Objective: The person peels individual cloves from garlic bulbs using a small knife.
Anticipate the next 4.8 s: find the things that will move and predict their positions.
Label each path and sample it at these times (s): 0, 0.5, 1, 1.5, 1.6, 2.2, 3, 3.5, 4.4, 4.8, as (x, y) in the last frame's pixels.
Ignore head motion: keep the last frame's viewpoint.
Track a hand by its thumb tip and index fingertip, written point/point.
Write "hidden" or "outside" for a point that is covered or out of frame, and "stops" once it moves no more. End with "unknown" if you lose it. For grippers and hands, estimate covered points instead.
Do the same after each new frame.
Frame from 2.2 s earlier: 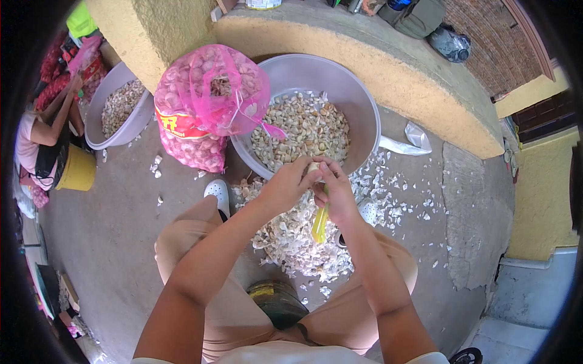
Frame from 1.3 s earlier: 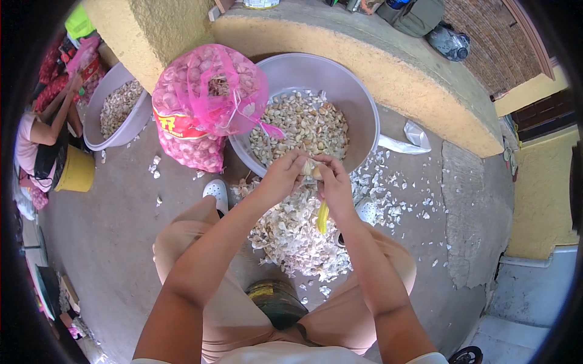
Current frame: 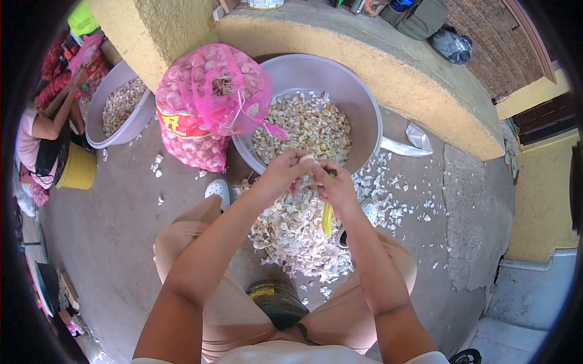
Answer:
partly split garlic bulb: (308, 164) (314, 168) (323, 168) (317, 166) (316, 165) (315, 171) (312, 173) (310, 171) (325, 175) (326, 175)
left hand: (307, 158)/(309, 160) (296, 148)/(302, 158) (295, 164)/(290, 167) (312, 167)/(310, 166) (311, 166)/(310, 166) (300, 155)/(302, 159) (309, 169)/(307, 169) (307, 169)/(303, 161) (302, 160)/(306, 159) (300, 170)/(302, 174)
right hand: (314, 166)/(312, 172) (323, 164)/(321, 167) (328, 163)/(324, 168) (318, 169)/(317, 175) (315, 170)/(316, 175) (317, 169)/(319, 171) (311, 174)/(313, 173) (313, 174)/(314, 170) (324, 167)/(320, 169) (326, 166)/(317, 169)

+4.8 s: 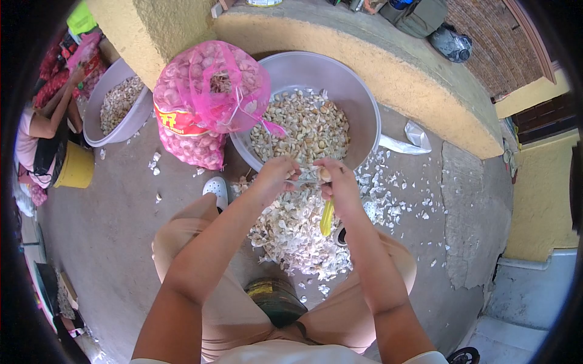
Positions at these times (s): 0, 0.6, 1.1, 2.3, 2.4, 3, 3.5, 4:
partly split garlic bulb: (323, 173) (324, 173) (310, 169) (314, 166) (314, 167) (329, 161) (324, 165) (315, 167)
left hand: (297, 167)/(299, 171) (312, 155)/(308, 157) (311, 169)/(308, 172) (309, 158)/(307, 165) (311, 159)/(308, 164) (288, 214)/(277, 207) (316, 171)/(312, 158) (306, 165)/(304, 160)
right hand: (324, 163)/(315, 166) (329, 160)/(322, 159) (313, 167)/(314, 159) (323, 160)/(317, 163) (323, 162)/(317, 163) (340, 158)/(337, 152) (328, 164)/(324, 160) (322, 167)/(318, 165)

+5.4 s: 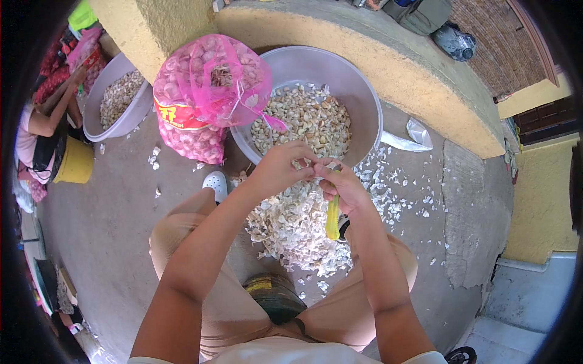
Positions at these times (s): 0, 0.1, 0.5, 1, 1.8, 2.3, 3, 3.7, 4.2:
small yellow-green knife: (333, 211) (340, 209) (341, 209) (341, 207) (331, 207) hidden hidden (344, 187) (344, 181)
partly split garlic bulb: (315, 167) (314, 170) (316, 175) (320, 169) (317, 163) (314, 162) (304, 179) hidden hidden
left hand: (312, 174)/(318, 162) (311, 178)/(317, 168) (312, 182)/(313, 173) (313, 176)/(313, 168) (302, 154)/(300, 151) (308, 163)/(307, 157) (295, 158)/(292, 155) (216, 81)/(218, 82) (206, 72)/(201, 73)
right hand: (318, 167)/(317, 165) (314, 173)/(316, 168) (317, 177)/(315, 172) (320, 170)/(322, 165) (318, 171)/(321, 159) (311, 174)/(321, 157) (305, 195)/(306, 177) (336, 156)/(335, 145) (352, 141)/(341, 141)

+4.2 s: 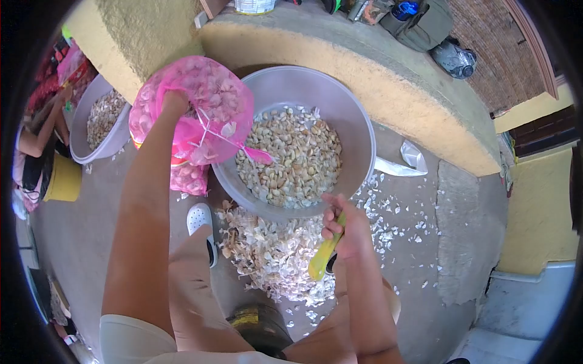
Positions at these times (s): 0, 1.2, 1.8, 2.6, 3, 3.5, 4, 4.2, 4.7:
small yellow-green knife: (328, 246) (314, 265) (295, 341) outside outside outside (277, 361) stops
whole garlic bulb with stem: hidden (209, 208) (270, 333) outside (274, 342) (264, 341) (263, 353) stops
left hand: (183, 101)/(179, 102) (211, 216)/(214, 188) (275, 338)/(274, 320) (259, 352)/(270, 355) (266, 334)/(277, 331) (259, 339)/(263, 325) (254, 348)/(267, 339) stops
right hand: (338, 200)/(326, 198) (289, 271)/(293, 241) (274, 350)/(284, 339) outside (296, 353)/(292, 352) outside outside/(282, 352) outside/(283, 353) outside/(272, 349)

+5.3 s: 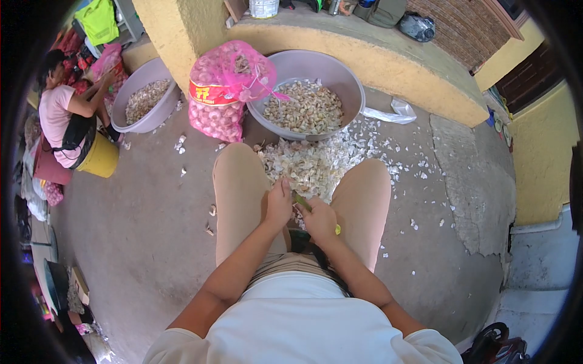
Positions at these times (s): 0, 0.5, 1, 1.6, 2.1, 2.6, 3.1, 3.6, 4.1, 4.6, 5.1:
small yellow-green knife: (305, 204) (308, 212) (310, 211) (309, 218) (309, 211) (306, 206) (307, 203) (314, 220) (313, 215) (313, 218) (307, 208)
right hand: (298, 206)/(303, 201) (294, 204)/(297, 207) (297, 205)/(301, 215) (299, 196)/(298, 197) (296, 202)/(298, 205) (297, 197)/(296, 199) (298, 199)/(298, 203) (306, 190)/(304, 196) (309, 188)/(305, 195) (298, 197)/(297, 189) (298, 203)/(302, 185)

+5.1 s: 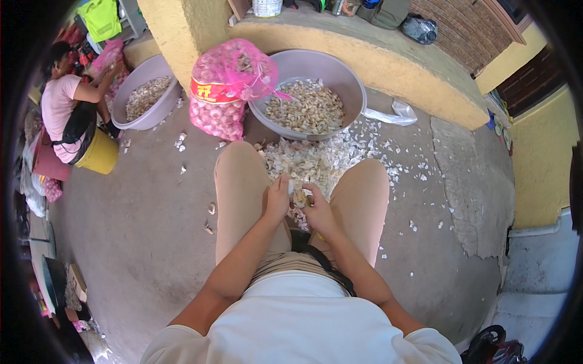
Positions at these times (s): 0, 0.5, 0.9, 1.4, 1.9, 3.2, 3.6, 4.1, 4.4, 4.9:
small yellow-green knife: (308, 207) (317, 228) (322, 232) (321, 222) (320, 212) (317, 193) (319, 193) (317, 197) (324, 186) (315, 174)
whole garlic bulb with stem: (291, 188) (292, 193) (292, 192) (291, 192) (289, 187) (296, 181) (298, 186) (291, 174) (290, 174) (298, 172)
left hand: (285, 176)/(293, 180) (286, 178)/(294, 179) (290, 178)/(297, 182) (286, 178)/(295, 183) (279, 173)/(291, 174) (287, 174)/(297, 168) (292, 180)/(299, 173) (275, 160)/(290, 158) (275, 159)/(290, 158) (287, 156)/(299, 156)
right hand: (299, 203)/(303, 185) (299, 206)/(295, 186) (299, 210)/(300, 204) (297, 199)/(297, 200) (308, 196)/(323, 179) (303, 189)/(306, 190) (306, 189)/(310, 194) (301, 194)/(312, 200) (310, 186)/(323, 186) (302, 175)/(315, 180)

